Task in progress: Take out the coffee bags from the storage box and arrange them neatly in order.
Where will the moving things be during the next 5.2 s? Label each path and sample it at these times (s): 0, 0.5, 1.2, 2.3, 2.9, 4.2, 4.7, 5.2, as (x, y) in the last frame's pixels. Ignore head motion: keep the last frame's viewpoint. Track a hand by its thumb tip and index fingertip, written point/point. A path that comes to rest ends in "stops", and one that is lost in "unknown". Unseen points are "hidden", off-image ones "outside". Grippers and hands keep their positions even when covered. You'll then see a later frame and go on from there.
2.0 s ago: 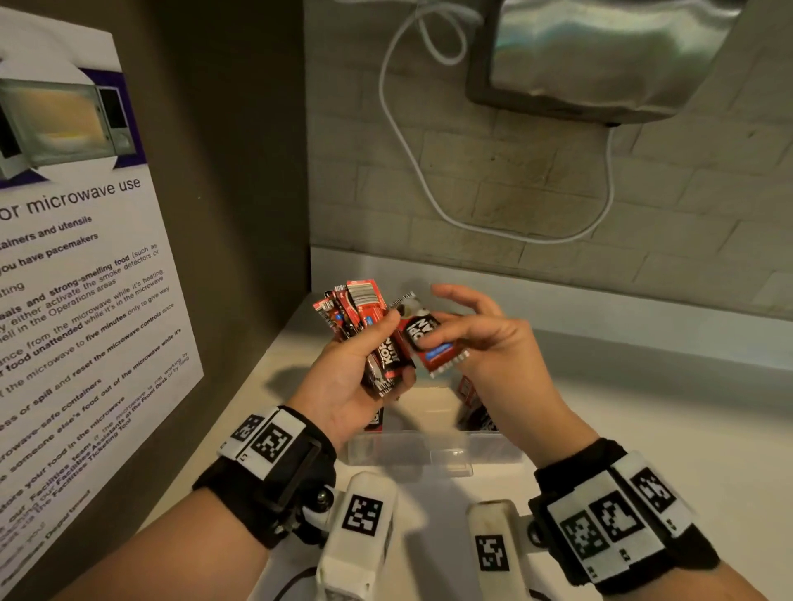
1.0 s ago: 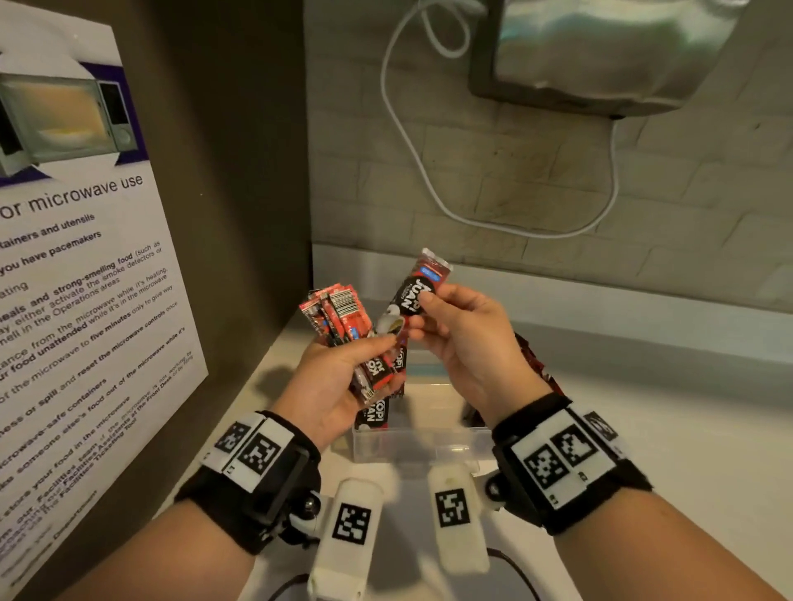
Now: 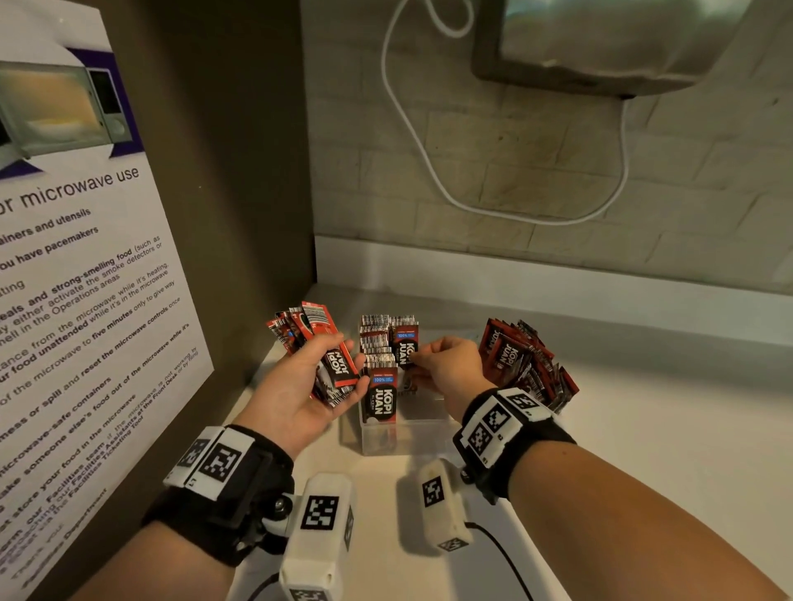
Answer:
bunch of red coffee sachets: (313, 348) (318, 346) (359, 344) (306, 337) (320, 352) (328, 330) (344, 337) (312, 348)
red Kopi Juan sachet: hidden hidden (400, 340) (424, 341) (406, 354) (404, 359) hidden hidden
red Kopi Juan sachet: hidden hidden hidden hidden hidden (406, 304) (400, 332) (412, 366)
left hand: (351, 336)/(355, 341) (354, 344)/(355, 343) (404, 340)/(398, 332) (316, 295)/(331, 318) (316, 319)/(341, 343) (365, 320)/(371, 321) (382, 320)/(380, 325) (324, 324)/(335, 335)
right hand: (410, 359)/(419, 354) (400, 367)/(418, 358) (397, 332)/(394, 326) (426, 357)/(437, 349) (403, 369)/(418, 364) (434, 317)/(451, 314) (403, 350)/(412, 349) (416, 377)/(426, 367)

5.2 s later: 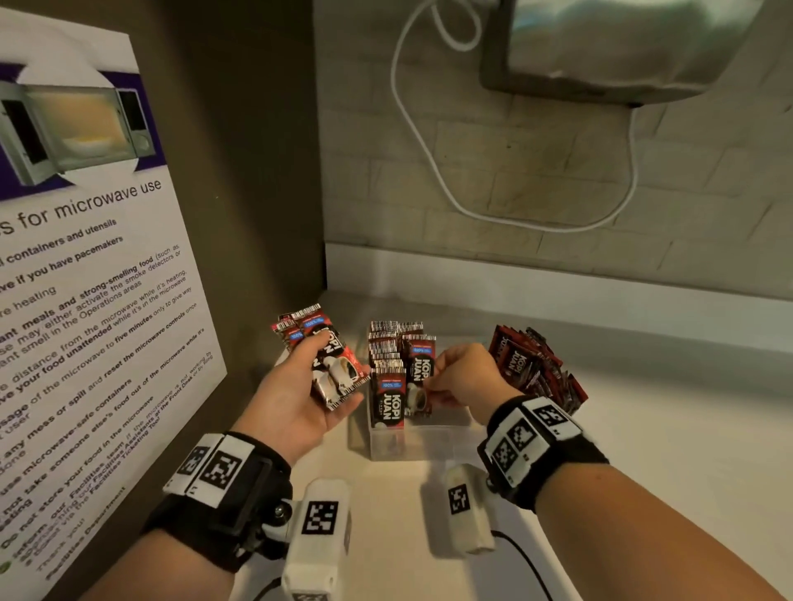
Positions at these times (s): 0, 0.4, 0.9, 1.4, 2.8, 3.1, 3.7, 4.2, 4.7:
red Kopi Juan sachet: (420, 372) (414, 372) (413, 367) (415, 382) (424, 394) (427, 380) (413, 367) stops
left hand: (334, 329)/(345, 340) (339, 335)/(346, 345) (352, 349)/(351, 356) (353, 365)/(351, 355) (363, 352)/(361, 343) (362, 354)/(360, 346) (361, 355)/(360, 349) (361, 356)/(361, 350) (353, 356)/(365, 354)
right hand: (424, 383)/(434, 373) (414, 382)/(426, 373) (410, 390)/(420, 374) (415, 378)/(433, 359) (424, 417)/(435, 406) (428, 398)/(431, 388) (412, 385)/(418, 382) (413, 375)/(415, 380) (420, 378)/(441, 374)

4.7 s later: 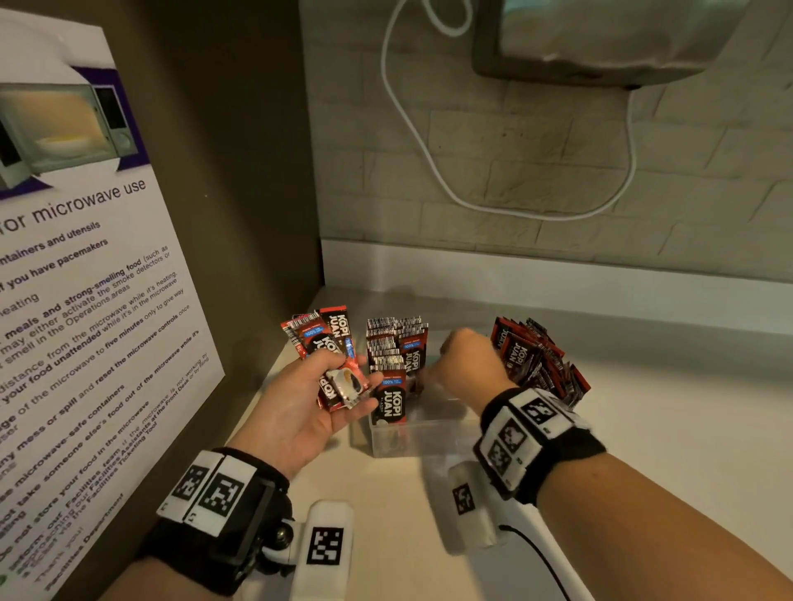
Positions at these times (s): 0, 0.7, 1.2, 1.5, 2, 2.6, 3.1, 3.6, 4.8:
bunch of red coffee sachets: (330, 353) (375, 366) (334, 362) (330, 368) (339, 363) (344, 356) (328, 335) (322, 355) (360, 354)
red Kopi Juan sachet: hidden hidden hidden hidden hidden (407, 322) (385, 363) (428, 356) hidden
left hand: (351, 353)/(363, 351) (421, 385)/(414, 365) (344, 341)/(365, 350) (341, 351)/(361, 355) (354, 357)/(367, 354) (361, 330)/(372, 359) (381, 354)/(370, 344) (333, 344)/(349, 350) (388, 345)/(396, 353)
right hand: (421, 373)/(441, 368) (421, 366)/(424, 365) (426, 368)/(437, 360) (417, 375)/(430, 367) (426, 349)/(451, 345) (407, 335)/(405, 320) (398, 358)/(397, 343) (437, 367)/(445, 361) (395, 346)/(394, 340)

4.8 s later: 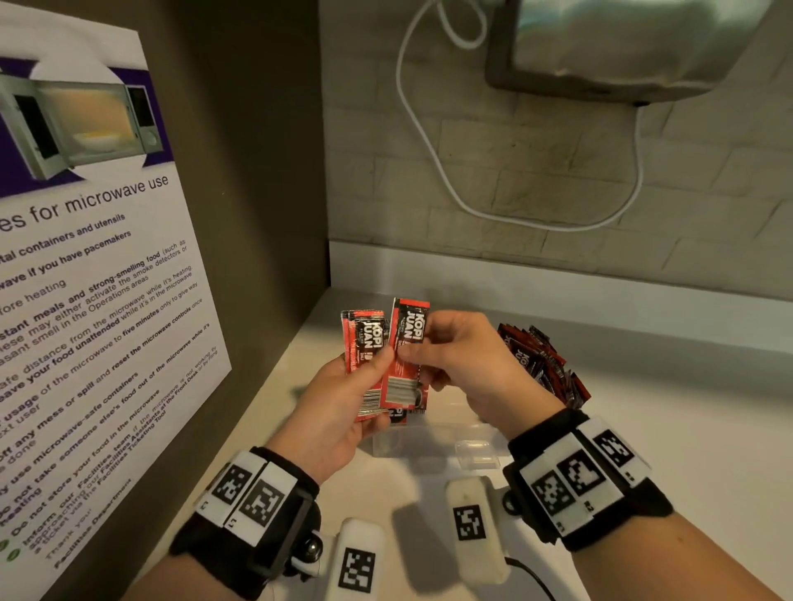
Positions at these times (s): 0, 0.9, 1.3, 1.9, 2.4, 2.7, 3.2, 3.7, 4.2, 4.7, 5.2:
bunch of red coffee sachets: (365, 353) (323, 363) (323, 355) (345, 356) hidden hidden hidden hidden hidden hidden hidden
red Kopi Juan sachet: (405, 352) (453, 344) (424, 375) (419, 379) hidden hidden hidden hidden hidden hidden hidden
red Kopi Juan sachet: hidden hidden hidden hidden (406, 341) (404, 327) (438, 366) (420, 382) (420, 382) hidden hidden
red Kopi Juan sachet: hidden hidden hidden hidden (355, 363) (332, 351) (331, 362) (348, 367) (352, 369) (380, 358) (401, 349)
left hand: (393, 346)/(401, 354) (336, 352)/(355, 350) (344, 349)/(347, 348) (371, 353)/(372, 348) (393, 351)/(407, 357) (393, 357)/(365, 352) (336, 344)/(347, 345) (350, 355)/(353, 349) (353, 354)/(355, 350) (386, 342)/(381, 349) (388, 332)/(376, 309)
right hand: (400, 347)/(399, 341) (456, 354)/(454, 344) (430, 385)/(438, 377) (436, 332)/(449, 337) (409, 330)/(403, 327) (403, 341)/(403, 330) (451, 364)/(450, 357) (428, 381)/(433, 378) (426, 374)/(441, 369) (362, 370)/(381, 345) (411, 358)/(402, 358)

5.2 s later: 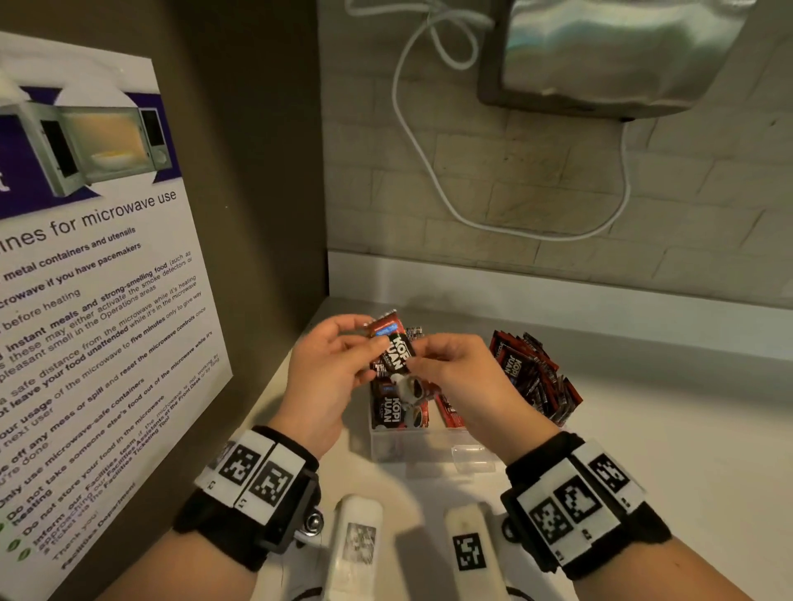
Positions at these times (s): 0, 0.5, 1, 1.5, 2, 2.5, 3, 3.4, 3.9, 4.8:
red Kopi Juan sachet: (398, 356) (425, 388) (418, 391) (417, 383) (415, 381) (414, 381) (417, 388) (417, 388) hidden hidden
left hand: (385, 339)/(374, 317) (417, 378)/(379, 312) (417, 362)/(413, 302) (416, 353)/(416, 317) (403, 339)/(406, 310) (411, 333)/(409, 313) (423, 338)/(411, 300) (425, 356)/(418, 296) (489, 326)/(472, 337) (550, 443)/(511, 372)
right hand: (408, 364)/(398, 363) (439, 394)/(438, 394) (414, 414)/(431, 397) (409, 413)/(419, 397) (405, 402)/(411, 389) (405, 402)/(408, 386) (437, 382)/(449, 381) (442, 395)/(454, 378) (465, 365)/(455, 367) (508, 334)/(505, 313)

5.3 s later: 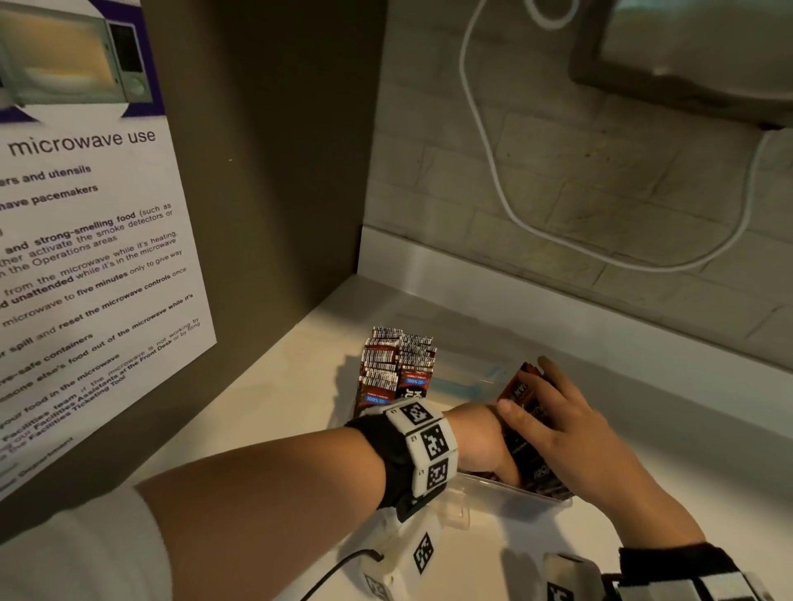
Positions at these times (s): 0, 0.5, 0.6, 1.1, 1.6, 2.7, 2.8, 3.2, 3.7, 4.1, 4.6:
thick stack of red coffee sachets: hidden (514, 427) (512, 430) (504, 425) (489, 424) (493, 417) (493, 418) (508, 424) (507, 415) (452, 363) (393, 358)
left hand: (518, 485)/(524, 452) (518, 480)/(524, 444) (514, 483)/(523, 444) (522, 481)/(523, 439) (506, 450)/(518, 427) (510, 443)/(514, 415) (505, 439)/(511, 415) (531, 460)/(532, 425) (527, 430)/(529, 402) (491, 356)/(452, 269) (429, 350)/(418, 322)
right hand: (501, 404)/(509, 362) (503, 483)/(510, 377) (509, 475)/(513, 376) (512, 463)/(512, 377) (516, 453)/(511, 378) (549, 430)/(515, 379) (546, 429)/(516, 378) (530, 436)/(520, 376) (551, 400)/(558, 349) (433, 439)/(491, 392) (376, 420)/(419, 400)

